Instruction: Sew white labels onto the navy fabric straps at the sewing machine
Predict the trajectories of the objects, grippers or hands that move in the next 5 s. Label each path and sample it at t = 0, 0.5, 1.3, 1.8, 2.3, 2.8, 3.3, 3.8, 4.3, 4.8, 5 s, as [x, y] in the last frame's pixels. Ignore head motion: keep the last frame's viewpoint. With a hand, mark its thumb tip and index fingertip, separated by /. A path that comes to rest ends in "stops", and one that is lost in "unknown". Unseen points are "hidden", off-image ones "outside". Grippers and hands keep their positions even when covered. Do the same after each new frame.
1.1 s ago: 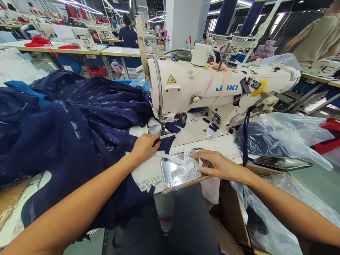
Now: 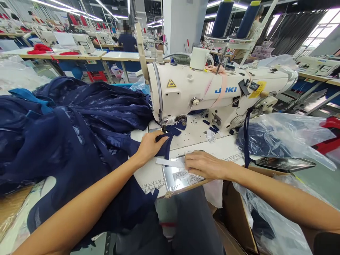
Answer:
navy garment with strap: [164, 144] [147, 134] [153, 140] [154, 137] [163, 128] [164, 140] stops
bunch of white labels: [182, 164] [190, 167] stops
single white label: hidden [188, 154] [157, 142] [156, 144] hidden hidden hidden hidden hidden hidden hidden
left hand: [167, 137]/[167, 138] [149, 128]/[150, 130] [163, 142]/[162, 143] [164, 144]/[161, 143] [160, 131]/[160, 136] [163, 144]/[161, 148] [162, 143]/[161, 147] [162, 143]/[162, 146] [162, 144]/[163, 146] [163, 144]/[162, 147] [159, 146]/[157, 148]
right hand: [188, 169]/[190, 173] [192, 157]/[194, 160] [161, 135]/[164, 138] [161, 137]/[163, 140] [200, 113]/[194, 111] [180, 140]/[180, 141] [173, 138]/[174, 140] [169, 138]/[170, 142] [174, 145]/[165, 143] [172, 144]/[166, 145] [173, 146]/[167, 146]

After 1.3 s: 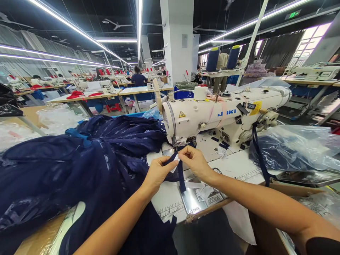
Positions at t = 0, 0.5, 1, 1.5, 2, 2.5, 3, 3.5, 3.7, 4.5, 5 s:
navy garment with strap: [171, 160] [172, 158] [177, 149] [179, 160] [178, 160] [179, 159] [180, 160] [179, 159] [178, 161] [179, 157] [180, 157]
left hand: [180, 162]/[179, 162] [181, 163]/[178, 163] [176, 152]/[176, 156] [178, 164]/[177, 168] [177, 162]/[176, 166] [178, 163]/[178, 166] [178, 163]/[179, 165] [179, 163]/[178, 166] [175, 166]/[173, 168] [178, 165]/[179, 167] [177, 165]/[180, 166]
right hand: [178, 155]/[181, 157] [177, 157]/[179, 159] [209, 131]/[203, 130] [194, 158]/[194, 159] [187, 157]/[188, 159] [183, 157]/[185, 161] [188, 164]/[180, 163] [187, 163]/[181, 165] [188, 165]/[182, 165] [188, 155]/[181, 156] [188, 154]/[180, 154]

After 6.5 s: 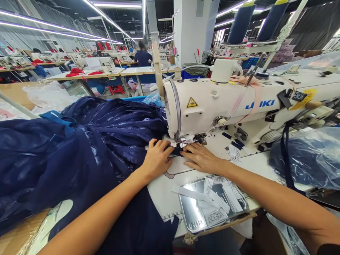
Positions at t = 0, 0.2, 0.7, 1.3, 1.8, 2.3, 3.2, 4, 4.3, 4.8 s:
navy garment with strap: [176, 151] [177, 150] [176, 150] [177, 148] [177, 146] [173, 143] [169, 138] [165, 133] [162, 132] [160, 136]
navy garment with strap: [148, 225] [148, 225] [148, 225] [148, 225] [148, 225] [148, 225] [148, 225] [148, 225] [148, 225] [139, 226]
left hand: [170, 154]/[173, 150] [176, 155]/[177, 157] [172, 158]/[180, 158] [169, 159]/[179, 157] [169, 155]/[178, 152] [172, 153]/[171, 152] [171, 148]/[174, 146] [172, 145]/[173, 143] [165, 148]/[167, 150] [138, 206]/[143, 210]
right hand: [184, 163]/[179, 155] [187, 158]/[180, 156] [187, 159]/[181, 157] [188, 159]/[181, 156] [186, 160]/[181, 151] [186, 153]/[181, 144] [186, 160]/[187, 156] [182, 160]/[183, 153] [191, 152]/[187, 146] [193, 154]/[188, 148]

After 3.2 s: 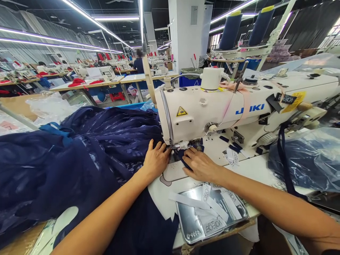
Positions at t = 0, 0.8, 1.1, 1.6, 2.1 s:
navy garment with strap: [166, 145] [161, 140] [158, 139] [156, 143] [156, 143]
navy garment with strap: [149, 224] [149, 224] [149, 224] [135, 233] [185, 169]
left hand: [168, 154]/[171, 152] [170, 151]/[170, 149] [162, 155]/[164, 157] [134, 217]/[139, 220] [184, 161]/[183, 162]
right hand: [184, 167]/[185, 162] [180, 167]/[180, 159] [188, 158]/[184, 152] [190, 160]/[185, 153] [206, 178]/[207, 181]

